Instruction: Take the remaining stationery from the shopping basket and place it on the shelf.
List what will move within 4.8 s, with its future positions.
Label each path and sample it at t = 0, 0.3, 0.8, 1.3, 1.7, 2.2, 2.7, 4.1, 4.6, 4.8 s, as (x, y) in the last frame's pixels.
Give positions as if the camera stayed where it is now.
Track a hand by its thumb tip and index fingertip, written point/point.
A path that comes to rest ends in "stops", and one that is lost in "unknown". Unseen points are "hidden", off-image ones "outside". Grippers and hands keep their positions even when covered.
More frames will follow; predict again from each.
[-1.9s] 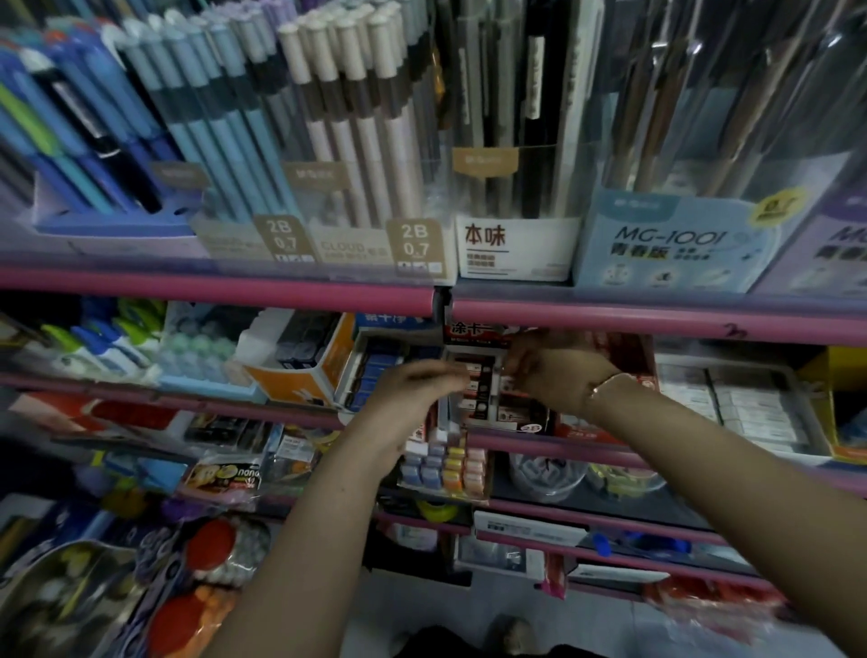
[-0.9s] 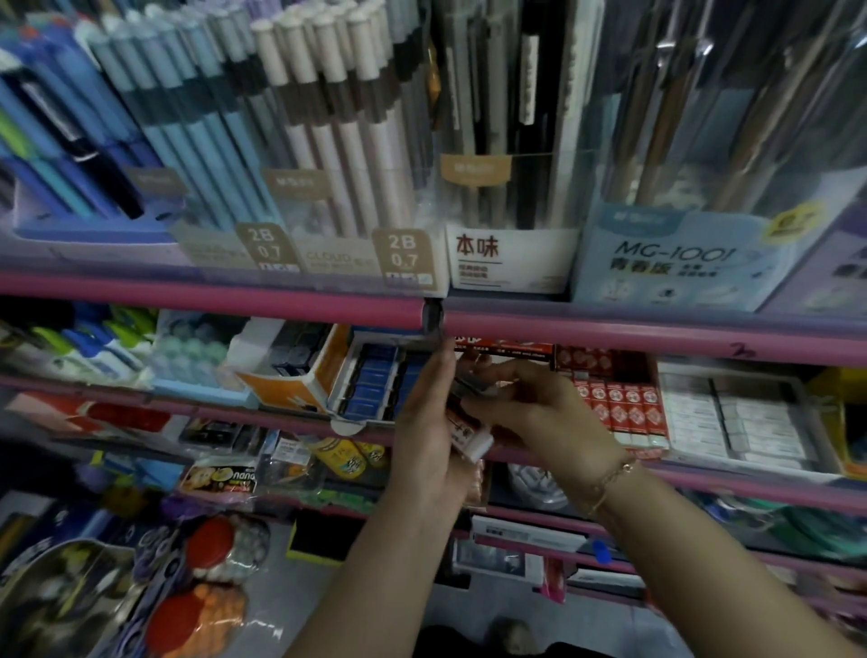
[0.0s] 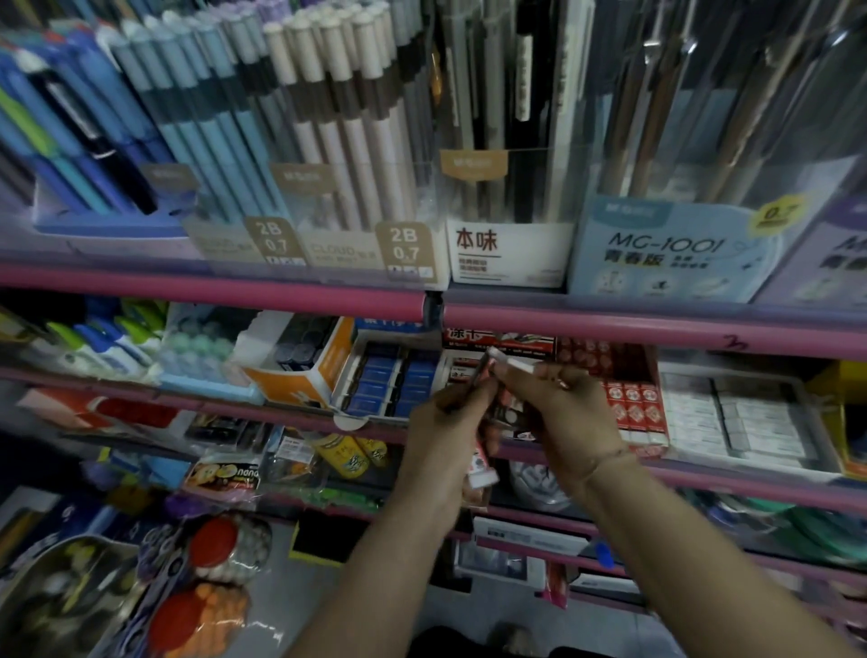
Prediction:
small bunch of sleeved erasers: (480, 464) (470, 463) (454, 460) (440, 458) (502, 414) hidden hidden hidden hidden hidden
white eraser in black and red sleeve: (482, 368) (456, 358) (460, 359) (473, 369) hidden hidden hidden hidden hidden hidden
white eraser in black and red sleeve: (519, 366) (531, 353) hidden hidden hidden hidden hidden hidden hidden hidden
left hand: (497, 379)/(508, 397) (460, 364)/(462, 367) (452, 361)/(452, 355) (477, 376)/(481, 384) (543, 452)/(532, 427) (472, 371)/(471, 332) (472, 377)/(471, 324) (446, 369)/(494, 352) (447, 365)/(511, 355) unknown
right hand: (492, 367)/(505, 378) (540, 362)/(529, 357) (506, 377)/(504, 357) (494, 367)/(483, 370) (506, 449)/(500, 420) (517, 368)/(506, 342) (522, 366)/(508, 352) (515, 385)/(489, 357) (533, 368)/(512, 355) (529, 370)/(520, 361)

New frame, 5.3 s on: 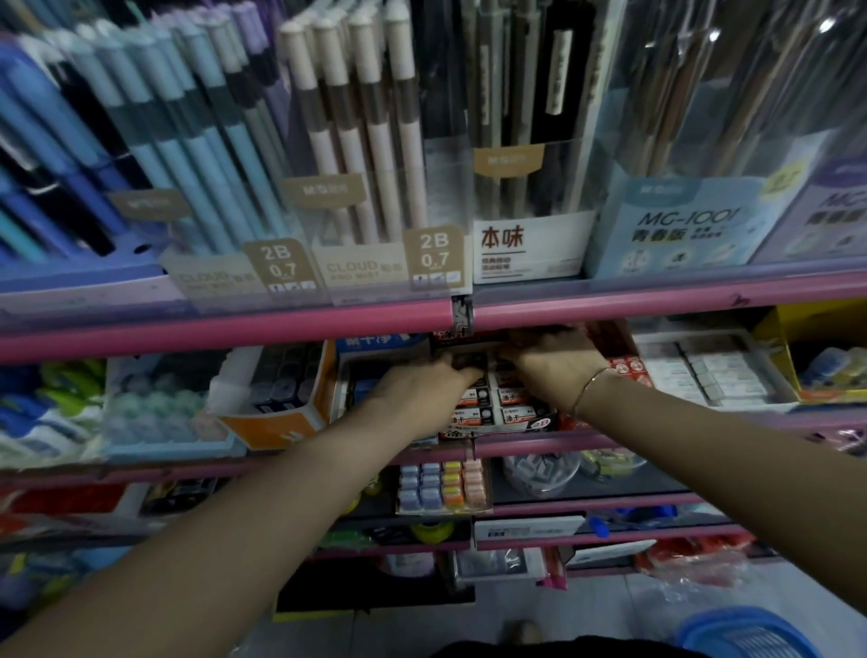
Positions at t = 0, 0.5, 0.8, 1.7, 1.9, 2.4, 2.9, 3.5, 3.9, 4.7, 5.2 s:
small bunch of sleeved erasers: hidden (451, 372) (464, 386) (422, 375) (404, 372) (416, 357) (470, 385) hidden hidden hidden hidden
white eraser in black and red sleeve: hidden hidden (477, 363) (511, 356) (467, 354) hidden hidden hidden hidden hidden hidden
left hand: (437, 393)/(487, 362) (440, 326)/(460, 324) (456, 326)/(483, 331) (422, 356)/(434, 359) (400, 367)/(413, 358) (412, 369)/(409, 352) (473, 394)/(475, 368) (457, 386)/(469, 362) (479, 394)/(470, 370) (460, 390)/(466, 362) (472, 376)/(468, 347)
right hand: (513, 361)/(491, 343) (443, 390)/(450, 370) (473, 383)/(473, 368) (508, 362)/(519, 364) (459, 361)/(452, 331) (493, 374)/(455, 355) (507, 381)/(490, 377) (522, 367)/(505, 346) (544, 387)/(528, 371) (472, 385)/(461, 362) (509, 371)/(501, 347)

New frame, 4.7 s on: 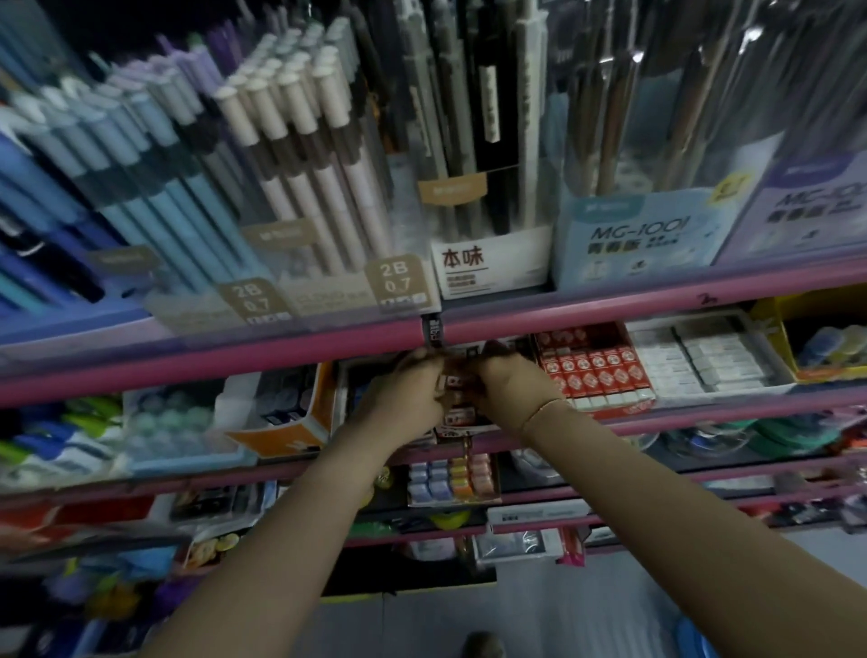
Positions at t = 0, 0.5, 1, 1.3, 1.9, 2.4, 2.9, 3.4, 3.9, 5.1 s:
left hand: (455, 391)/(459, 362) (466, 376)/(461, 347) (773, 447)/(783, 453) outside outside outside outside outside outside (461, 371)/(464, 352)
right hand: (465, 385)/(455, 362) (502, 369)/(494, 344) (808, 432)/(798, 441) outside outside outside outside outside outside (511, 369)/(505, 349)

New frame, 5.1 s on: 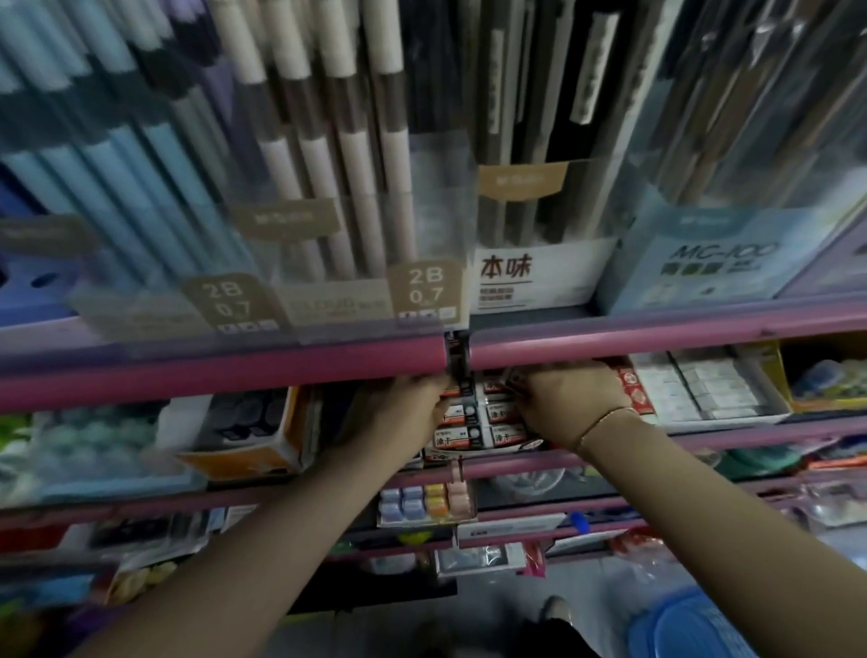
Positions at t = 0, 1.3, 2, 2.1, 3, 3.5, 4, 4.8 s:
pair of sleeved erasers: hidden hidden (414, 476) (422, 485) (405, 445) (399, 430) (417, 415) (431, 422)
left hand: (455, 387)/(458, 364) (452, 422)/(441, 413) (481, 373)/(484, 396) (498, 381)/(502, 396) (452, 412)/(452, 389) (425, 370)/(433, 381) (419, 357)/(436, 352) (459, 412)/(454, 405)
right hand: (510, 387)/(502, 364) (471, 409)/(484, 378) (527, 338)/(513, 325) (519, 355)/(514, 341) (514, 406)/(502, 381) (488, 388)/(475, 386) (468, 422)/(460, 397) (512, 416)/(510, 402)

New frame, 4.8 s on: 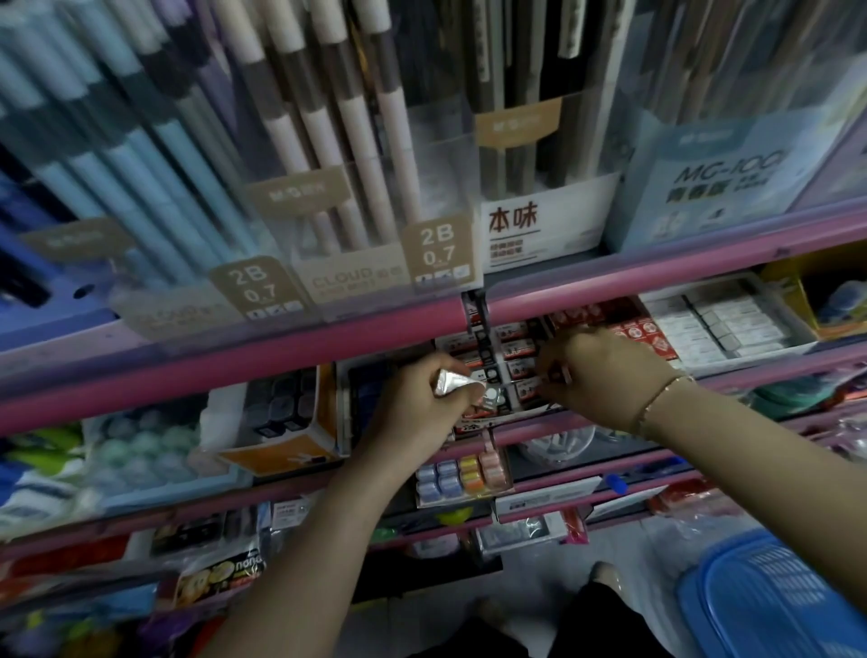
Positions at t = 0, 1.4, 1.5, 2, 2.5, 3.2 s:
left hand: (483, 381)/(477, 375) (487, 389)/(489, 380) (507, 390)/(498, 354) (517, 427)/(481, 331) (521, 423)/(485, 320) (512, 415)/(477, 348)
right hand: (535, 379)/(531, 366) (545, 394)/(518, 380) (539, 407)/(519, 360) (520, 419)/(497, 337) (510, 428)/(484, 351) (555, 427)/(542, 379)

